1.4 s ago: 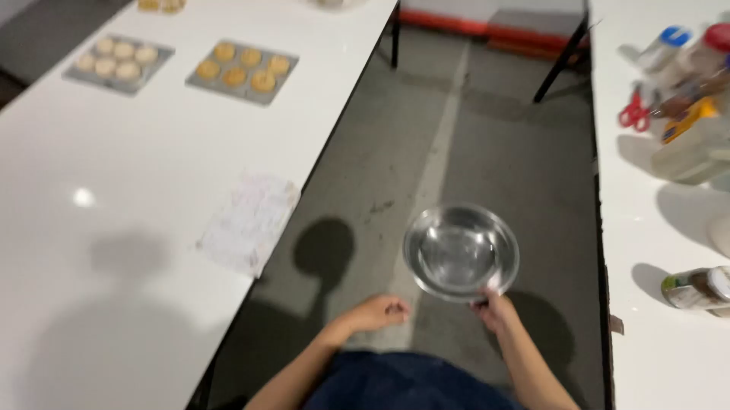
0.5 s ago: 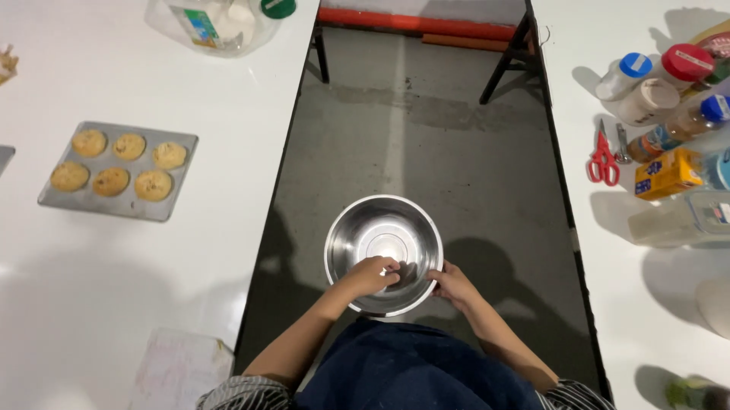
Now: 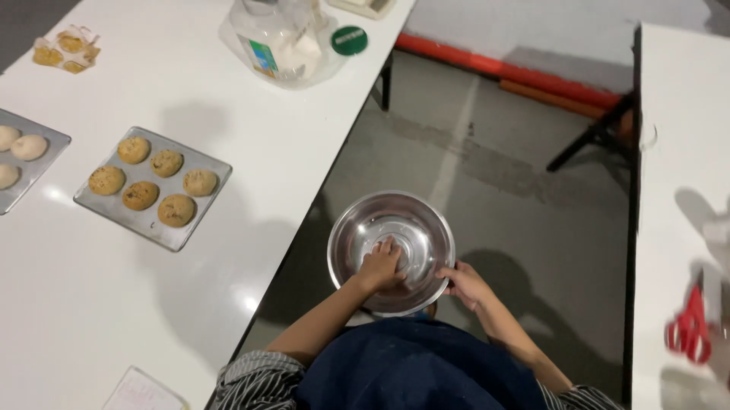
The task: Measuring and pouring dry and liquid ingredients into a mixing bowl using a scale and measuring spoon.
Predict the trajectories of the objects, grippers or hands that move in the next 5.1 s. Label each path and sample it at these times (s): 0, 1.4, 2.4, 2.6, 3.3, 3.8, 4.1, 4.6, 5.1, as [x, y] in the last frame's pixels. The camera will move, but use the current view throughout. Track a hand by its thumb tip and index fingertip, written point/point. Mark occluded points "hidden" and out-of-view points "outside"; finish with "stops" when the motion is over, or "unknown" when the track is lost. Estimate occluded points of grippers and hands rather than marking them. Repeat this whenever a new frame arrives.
stainless steel mixing bowl: [390, 251] outside outside stops
left hand: [403, 278]/[398, 248] [394, 36]/[394, 37] [366, 86]/[345, 82] [372, 97]/[356, 99] [375, 102]/[359, 103] [373, 104]/[359, 106] [375, 101]/[359, 105] [375, 101]/[360, 103] [371, 102]/[363, 108]
right hand: [439, 273]/[435, 263] outside outside outside outside [399, 2]/outside [400, 4]/outside [401, 4]/outside [393, 29]/[389, 33]

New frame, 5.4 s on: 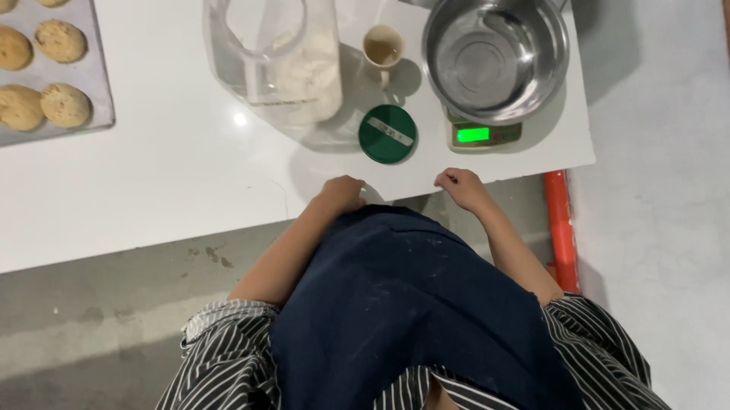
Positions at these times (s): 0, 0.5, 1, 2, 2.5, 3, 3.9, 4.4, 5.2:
cream mug with red hearts: [383, 49] [383, 49] [383, 49] [410, 147] [397, 190] [357, 221] [301, 197] [200, 229] [178, 239]
left hand: [361, 202]/[361, 190] [398, 153]/[399, 135] [380, 88]/[385, 108] [372, 151]/[365, 151] [369, 191]/[366, 200] [350, 227]/[349, 213] outside [7, 265]/outside outside
right hand: [439, 180]/[438, 183] [402, 216]/[399, 210] [408, 296]/[404, 290] [422, 324]/[421, 312] [398, 289]/[394, 281] [353, 234]/[350, 223] [340, 198]/[328, 205] [270, 231]/[260, 246] [244, 240]/[237, 255]

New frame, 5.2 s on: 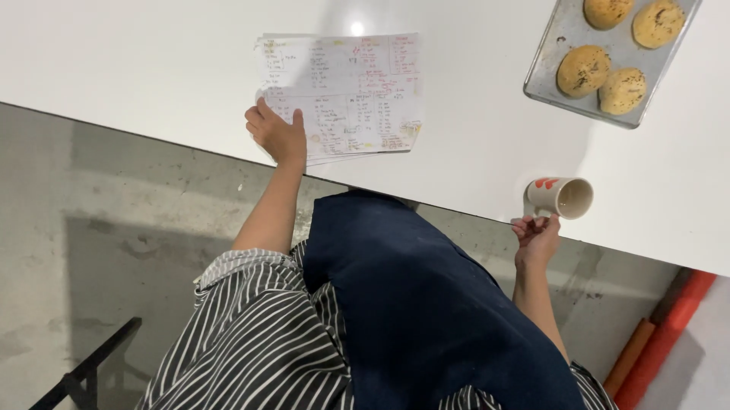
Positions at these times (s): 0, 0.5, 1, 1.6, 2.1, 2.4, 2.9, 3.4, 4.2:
cream mug with red hearts: [559, 198] [554, 200] [556, 226] [661, 299] outside outside outside outside outside
handwritten recipe sheets: [340, 96] [356, 90] [394, 78] hidden hidden hidden hidden hidden hidden
left hand: [298, 115]/[260, 100] [292, 106]/[279, 90] [424, 59]/[426, 43] [632, 305]/[674, 284] [670, 260]/[659, 257] [715, 265]/[722, 250] outside [716, 250]/[713, 237] [683, 259]/[687, 232]
right hand: [557, 216]/[539, 224] [547, 217]/[528, 225] [551, 251]/[531, 253] [656, 327]/[630, 335] outside outside outside outside outside

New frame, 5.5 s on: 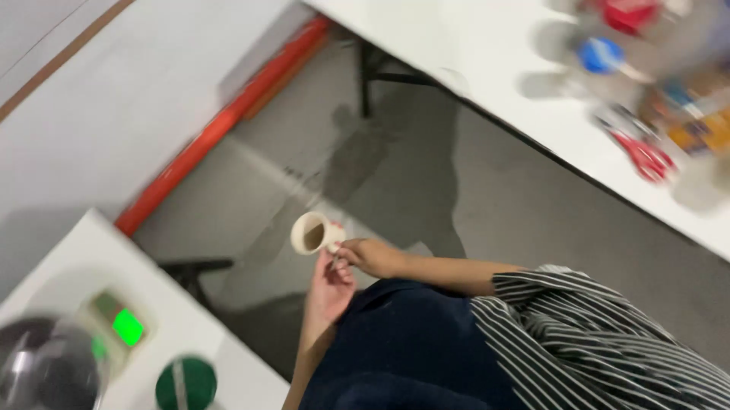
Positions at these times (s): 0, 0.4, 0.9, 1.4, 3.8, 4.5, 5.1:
cream mug with red hearts: [315, 233] [429, 206] [458, 214] [485, 155] [688, 110] [662, 128] [635, 147]
clear rectangular lidded container: hidden outside [712, 118] outside outside stops
10-liter water bottle with blue label: hidden [702, 64] [702, 64] [702, 64] hidden outside outside
left hand: [324, 252]/[338, 255] [411, 216]/[424, 232] [448, 227]/[450, 247] [476, 165]/[475, 184] [678, 113]/[662, 137] [659, 132]/[639, 153] [629, 154]/[615, 177]
right hand: [340, 254]/[338, 254] [446, 238]/[433, 234] [651, 122]/[680, 97] [718, 121]/outside unknown

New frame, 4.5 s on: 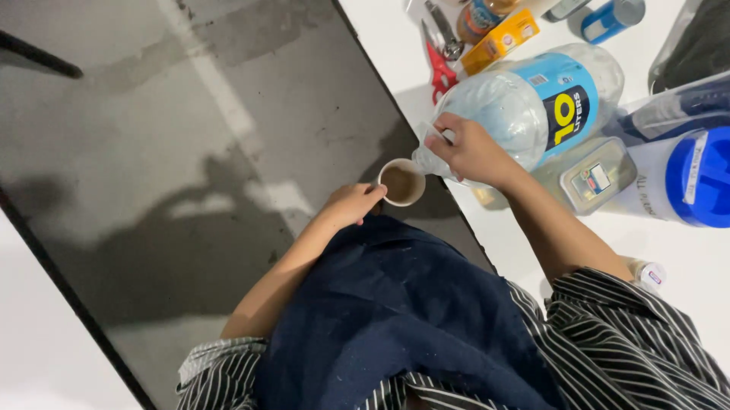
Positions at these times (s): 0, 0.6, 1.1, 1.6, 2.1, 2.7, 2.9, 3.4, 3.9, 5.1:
cream mug with red hearts: [400, 182] [394, 193] [394, 194] [395, 192] [395, 191] [395, 186] [392, 188] [392, 189] [390, 187] [464, 183]
10-liter water bottle with blue label: [527, 112] [525, 137] [524, 138] [521, 133] [522, 126] [523, 122] [520, 123] [520, 121] [522, 118] hidden
left hand: [385, 188]/[379, 204] [380, 200]/[372, 220] [379, 201]/[373, 220] [380, 201]/[376, 215] [380, 201]/[375, 210] [380, 197]/[376, 208] [378, 198]/[374, 207] [378, 198]/[372, 206] [376, 197]/[369, 204] [443, 192]/[429, 211]
right hand: [427, 145]/[434, 145] [403, 172]/[413, 171] [396, 177]/[405, 175] [392, 173]/[402, 173] [391, 175]/[400, 170] [390, 172]/[400, 166] [389, 172]/[396, 166] [388, 173]/[395, 163] [387, 171]/[392, 161] unknown

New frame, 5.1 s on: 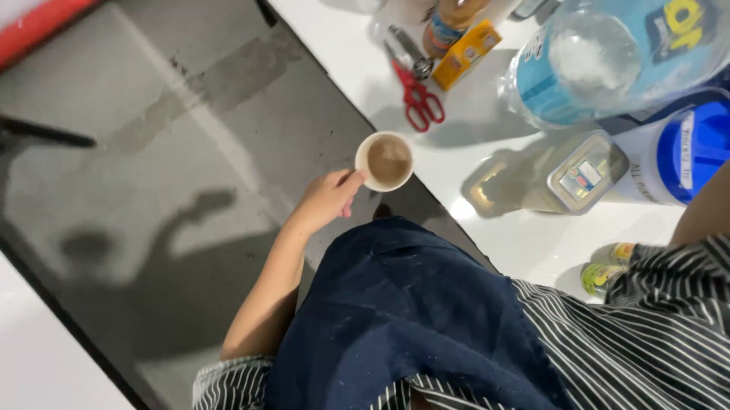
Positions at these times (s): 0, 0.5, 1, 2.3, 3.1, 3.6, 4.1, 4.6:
cream mug with red hearts: [384, 162] [397, 161] [383, 159] [55, 305] outside outside outside outside
metal measuring spoon set: [411, 52] [411, 52] [411, 52] [267, 128] outside outside outside outside
left hand: [364, 172]/[358, 194] [379, 172]/[372, 196] [366, 171]/[363, 196] [46, 332]/[93, 327] outside outside outside outside

